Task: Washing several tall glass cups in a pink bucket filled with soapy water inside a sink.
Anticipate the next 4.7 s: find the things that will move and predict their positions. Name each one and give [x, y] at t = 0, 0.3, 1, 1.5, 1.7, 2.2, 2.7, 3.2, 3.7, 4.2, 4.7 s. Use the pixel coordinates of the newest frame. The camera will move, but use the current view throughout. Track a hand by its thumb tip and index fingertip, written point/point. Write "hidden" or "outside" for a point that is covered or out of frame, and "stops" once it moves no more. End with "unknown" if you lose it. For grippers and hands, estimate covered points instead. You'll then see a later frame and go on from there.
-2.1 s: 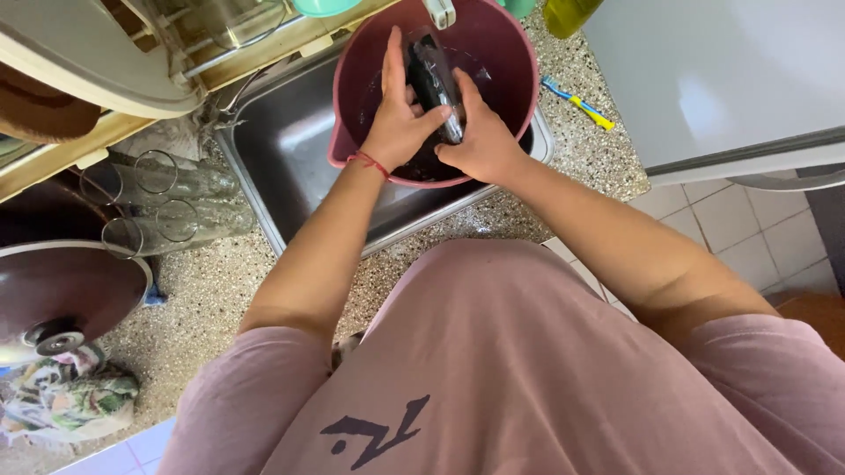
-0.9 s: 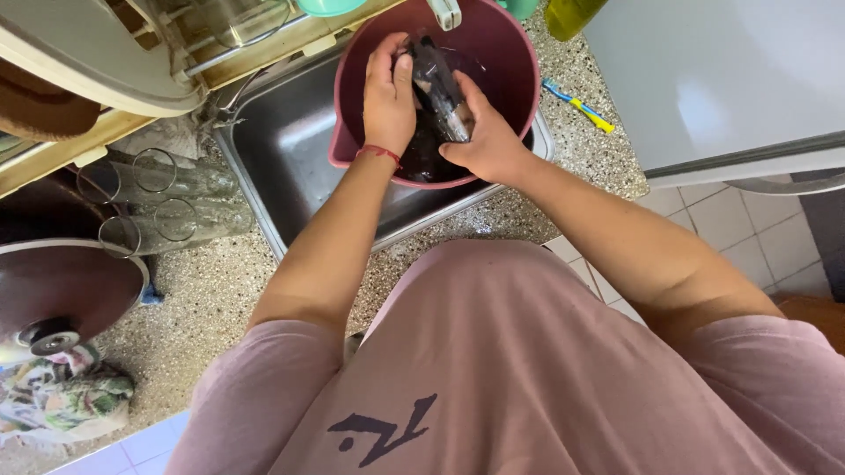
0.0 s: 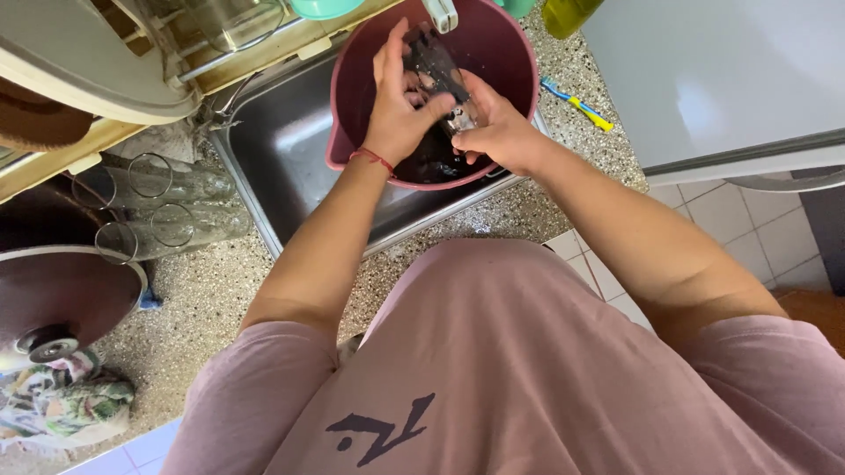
tall clear drinking glass: [440, 82] [440, 81] [432, 98] [428, 100] [428, 100] [424, 103] [426, 105] [420, 130] [426, 141] [425, 154] [428, 148]
left hand: [457, 94]/[406, 23] [451, 94]/[404, 22] [392, 60]/[399, 79] [393, 59]/[387, 93] [390, 59]/[395, 90] [390, 58]/[387, 97] [399, 63]/[385, 97] [398, 97]/[392, 119] [409, 136]/[402, 135] [391, 157]/[397, 159] [419, 180]/[420, 153]
right hand: [454, 141]/[449, 71] [457, 142]/[452, 73] [439, 156]/[440, 88] [445, 156]/[446, 87] [445, 155]/[443, 90] [442, 155]/[442, 86] [447, 150]/[444, 85] [456, 160]/[436, 113] [465, 143]/[442, 137] [458, 147]/[449, 132] [447, 164]/[448, 147]

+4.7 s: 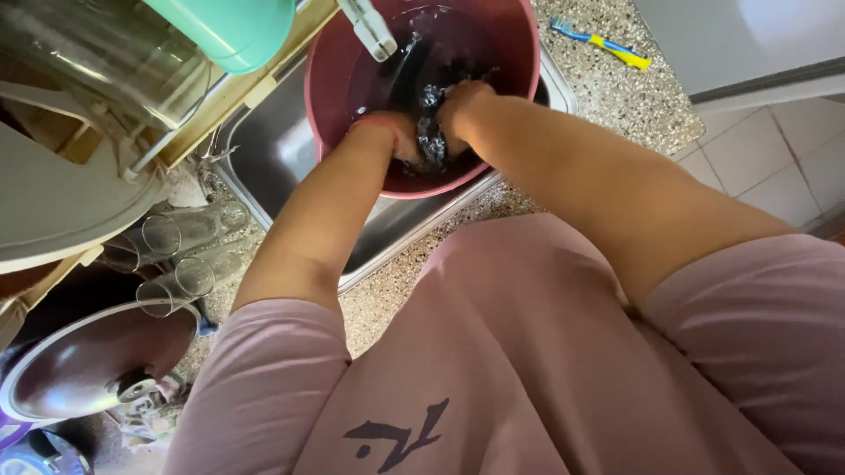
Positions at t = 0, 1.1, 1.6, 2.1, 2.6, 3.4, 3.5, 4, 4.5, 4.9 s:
tall clear drinking glass: [430, 135] [435, 135] [427, 105] [427, 69] [420, 122] [423, 140] [423, 141] [412, 132] [421, 87] [422, 94]
left hand: [425, 175]/[424, 139] [429, 177]/[431, 150] [373, 121]/[389, 112] [402, 111]/[416, 110] [395, 132]/[414, 111] [400, 161]/[411, 132] [398, 159]/[409, 131] [399, 162]/[412, 133] [360, 62]/[370, 43] [388, 66]/[376, 33]
right hand: [454, 150]/[454, 126] [467, 146]/[433, 113] [482, 110]/[457, 99] [488, 52]/[487, 42] [467, 139]/[447, 113] [453, 156]/[429, 120] [447, 167]/[424, 116] [413, 150]/[433, 123] [438, 78]/[430, 101] [443, 152]/[416, 72]

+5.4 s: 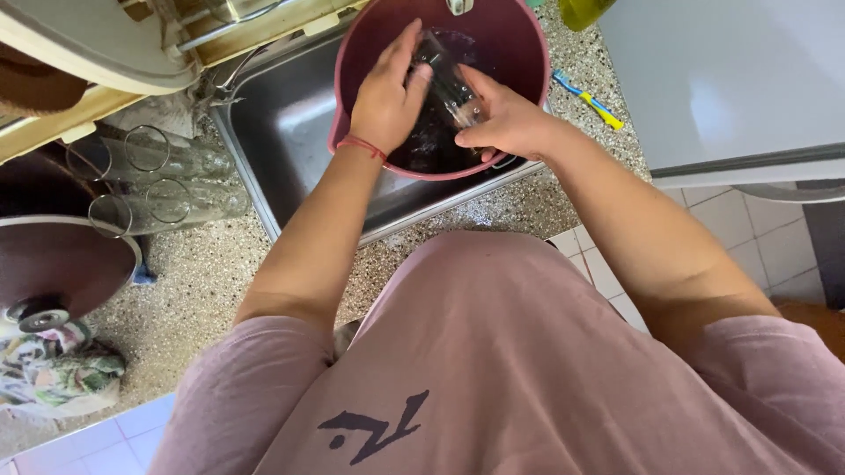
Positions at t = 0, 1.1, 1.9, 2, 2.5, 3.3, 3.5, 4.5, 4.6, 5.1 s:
tall clear drinking glass: [453, 91] [451, 93] [452, 98] [451, 98] [427, 85] [435, 75] [446, 82] [441, 91] stops
left hand: [423, 69]/[417, 22] [428, 89]/[412, 30] [438, 91]/[418, 33] [431, 93]/[420, 33] [410, 66]/[380, 26] [431, 78]/[397, 32] [468, 114]/[405, 21] [404, 66]/[404, 71] [415, 75]/[411, 63] [398, 60]/[409, 71]
right hand: [458, 140]/[454, 65] [468, 139]/[445, 78] [469, 140]/[443, 78] [468, 141]/[439, 81] [443, 147]/[433, 67] [436, 140]/[452, 49] [455, 140]/[442, 58] [444, 146]/[433, 93] stops

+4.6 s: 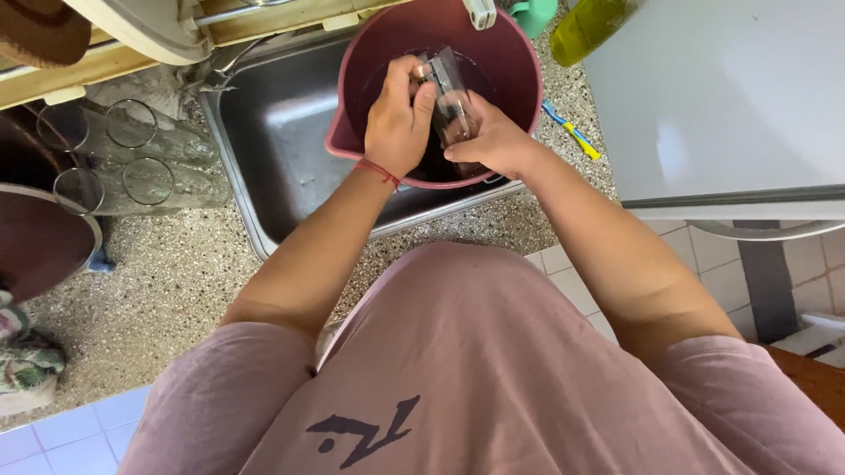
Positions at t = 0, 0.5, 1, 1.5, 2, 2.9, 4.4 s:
left hand: [428, 83]/[422, 73] [412, 68]/[419, 81] [412, 66]/[418, 83] [418, 69]/[412, 93] [423, 83]/[420, 74] [403, 85]/[408, 83] [397, 92]/[407, 81]

